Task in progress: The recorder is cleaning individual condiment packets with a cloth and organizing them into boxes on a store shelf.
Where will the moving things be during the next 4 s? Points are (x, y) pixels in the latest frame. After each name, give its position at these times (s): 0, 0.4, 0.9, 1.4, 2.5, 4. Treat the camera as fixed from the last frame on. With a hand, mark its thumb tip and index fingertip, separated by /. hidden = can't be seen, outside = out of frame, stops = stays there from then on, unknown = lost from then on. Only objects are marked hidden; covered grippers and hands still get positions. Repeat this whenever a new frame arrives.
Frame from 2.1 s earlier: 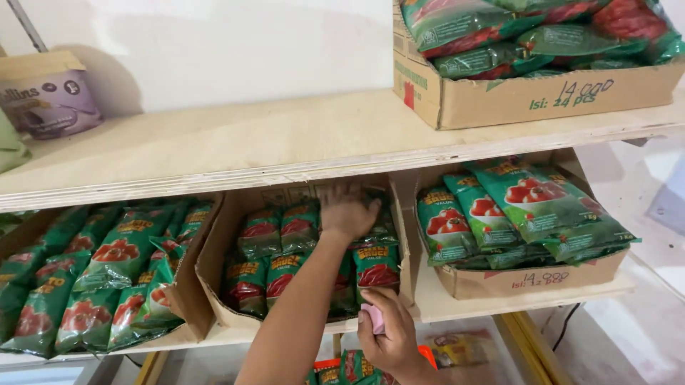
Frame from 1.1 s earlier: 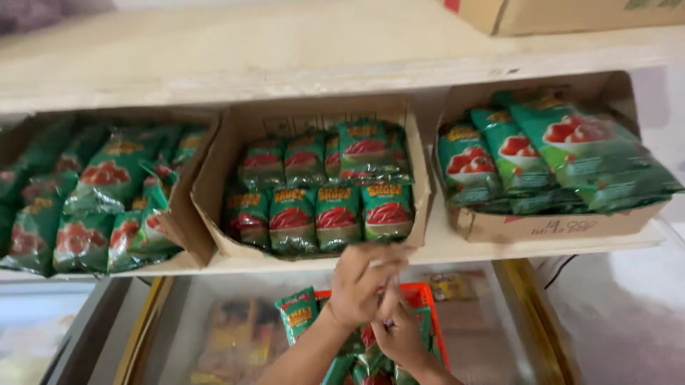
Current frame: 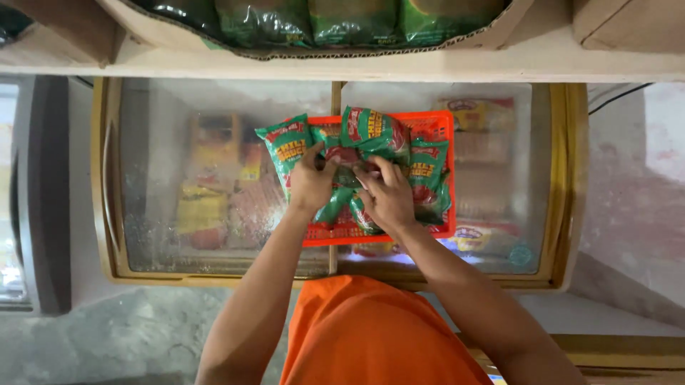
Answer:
pink cloth: (362, 180) (325, 211) (385, 147) (336, 183) (332, 197) (357, 184)
green chili sauce packet: (340, 158) (323, 172) (340, 185) (337, 199) (354, 208) (353, 60)
left hand: (335, 161)/(318, 144) (289, 157)/(312, 165) (311, 183)/(332, 174) (314, 178)/(345, 171) (309, 163)/(341, 158) outside
right hand: (363, 188)/(356, 166) (322, 212)/(318, 209) (383, 138)/(380, 119) (333, 185)/(326, 165) (370, 183)/(342, 169) (378, 148)/(378, 160)

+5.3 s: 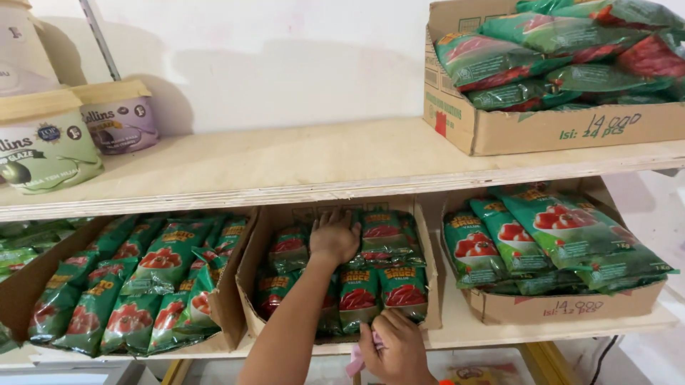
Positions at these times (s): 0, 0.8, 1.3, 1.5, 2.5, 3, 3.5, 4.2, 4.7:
pink cloth: (361, 356) outside outside outside hidden hidden outside outside (359, 338)
green chili sauce packet: hidden hidden outside outside outside outside outside outside (349, 382)
left hand: (359, 226)/(349, 208) (386, 375)/(388, 361) outside outside outside outside outside outside (342, 370)/(337, 357)
right hand: (364, 327)/(382, 337) outside outside outside outside outside outside outside (359, 350)/(357, 339)

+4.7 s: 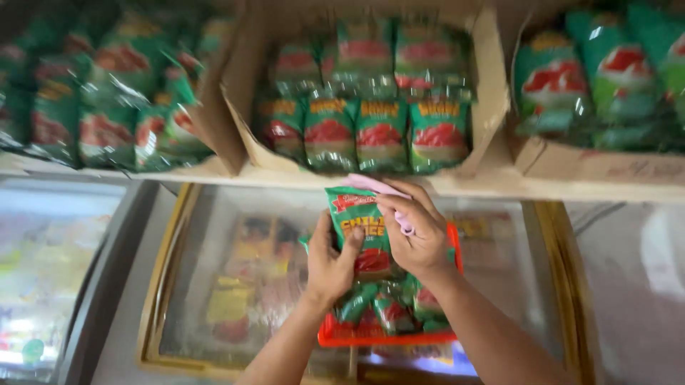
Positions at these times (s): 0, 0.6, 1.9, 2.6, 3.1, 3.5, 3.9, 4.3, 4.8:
pink cloth: (383, 197) (383, 129) (387, 124) (384, 219) (390, 243) (357, 234) (377, 241) (359, 257) (382, 256)
green chili sauce packet: (362, 233) (323, 92) (308, 62) (306, 52) stops
green chili sauce packet: (326, 253) (326, 253) (326, 253) (326, 253) (334, 256) (341, 254) (363, 256) (371, 266) (378, 280)
left hand: (358, 225)/(353, 211) (304, 77)/(298, 59) (367, 48)/(353, 20) (364, 241)/(360, 223) (348, 268)/(321, 239) (351, 252)/(334, 241) (358, 251)/(358, 244) (363, 267)/(379, 268) (361, 249)/(377, 254)
right hand: (381, 209)/(382, 198) (381, 148)/(377, 133) (380, 147)/(383, 137) (390, 248)/(388, 233) (390, 287)/(383, 259) (365, 272)/(356, 245) (374, 257)/(375, 244) (368, 262)/(363, 249) (393, 259)/(388, 251)

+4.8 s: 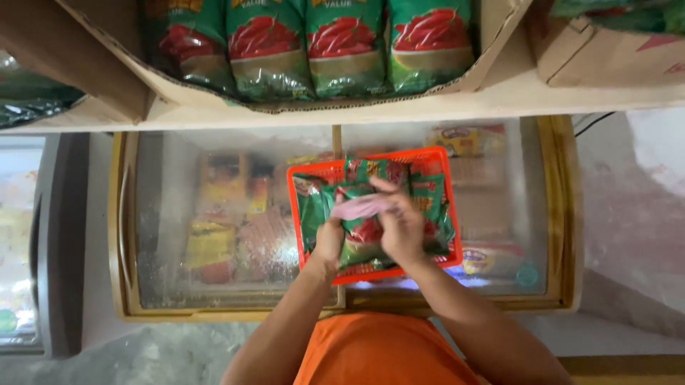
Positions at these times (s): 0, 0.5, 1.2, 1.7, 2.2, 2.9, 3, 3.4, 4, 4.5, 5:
pink cloth: (361, 206) hidden hidden (362, 212) (359, 220) (353, 213) (359, 207) (364, 215) (365, 216) (355, 213) (388, 203)
green chili sauce packet: (361, 227) (342, 213) (356, 183) (371, 9) (391, 23) (384, 7) (382, 18) stops
green chili sauce packet: hidden hidden hidden hidden hidden hidden hidden (334, 233) (339, 217) (341, 239) (356, 242)
left hand: (338, 197)/(357, 199) (316, 192)/(343, 196) (345, 151)/(349, 137) outside (422, 30)/outside (417, 76)/(413, 8) (399, 118)/(409, 80) (343, 214)/(331, 190) (328, 239)/(316, 211) (321, 227)/(343, 218) (330, 243)/(360, 230)
right hand: (374, 209)/(367, 201) (365, 205)/(367, 223) (400, 186)/(386, 197) (383, 193)/(378, 201) (376, 204)/(378, 214) (363, 202)/(362, 206) (368, 196)/(366, 199) (359, 221)/(372, 209) (364, 233)/(368, 217) (348, 226)/(350, 199) (385, 217)/(382, 200)

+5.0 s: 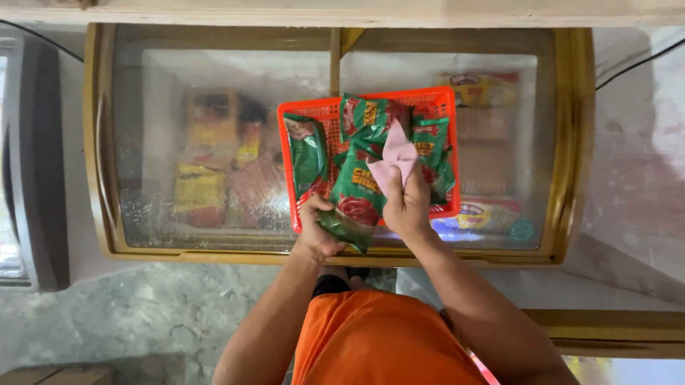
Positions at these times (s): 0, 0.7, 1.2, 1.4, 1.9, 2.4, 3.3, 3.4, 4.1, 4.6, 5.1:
pink cloth: (394, 158) (398, 203) (361, 207) (378, 165) (381, 176) (345, 118) (335, 94) (334, 96) (331, 127) (378, 163) (370, 181)
green chili sauce packet: (356, 199) (368, 191) (361, 220) (357, 211) (326, 152) outside outside outside outside (283, 9) (283, 9)
left hand: (329, 199)/(362, 187) (345, 184)/(371, 179) (348, 188)/(375, 188) (336, 183)/(378, 198) (342, 149)/(344, 117) outside outside outside outside (349, 153)/(342, 125) (340, 190)/(325, 157)
right hand: (390, 174)/(388, 155) (416, 180)/(405, 185) (351, 196)/(358, 172) (376, 164)/(379, 161) (391, 153)/(386, 148) (332, 90)/(337, 30) (348, 47)/outside (345, 53)/outside (346, 102)/(370, 38) (372, 161)/(382, 138) (354, 208)/(373, 163)

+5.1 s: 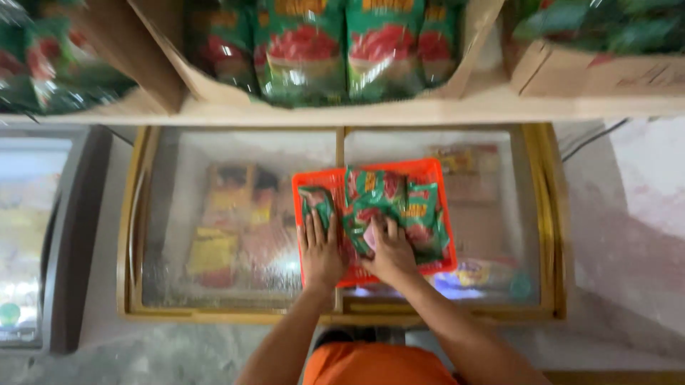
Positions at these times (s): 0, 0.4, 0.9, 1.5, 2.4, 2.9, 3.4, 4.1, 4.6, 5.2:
pink cloth: (371, 234) (376, 234) (369, 253) (363, 263) (403, 229) (396, 237) (380, 256) (388, 243) (374, 253) (375, 248)
green chili sauce packet: (359, 241) (357, 239) (360, 259) (363, 248) (375, 241) (376, 242) (366, 258) (373, 273) (367, 258) (369, 268)
left hand: (343, 244)/(329, 212) (358, 248)/(347, 234) (339, 226)/(355, 229) (362, 211)/(358, 218) (360, 248)/(347, 256) (386, 247)/(374, 223) (344, 215)/(368, 224) (360, 248)/(369, 246) (347, 223)/(369, 225) (362, 238)/(381, 239)
right hand: (357, 261)/(373, 217) (375, 247)/(374, 222) (362, 254)/(362, 237) (352, 266)/(361, 253) (412, 216)/(406, 207) (400, 229)/(391, 224) (383, 242)/(374, 234) (384, 229)/(379, 227) (357, 257)/(366, 229) (365, 249)/(363, 231)

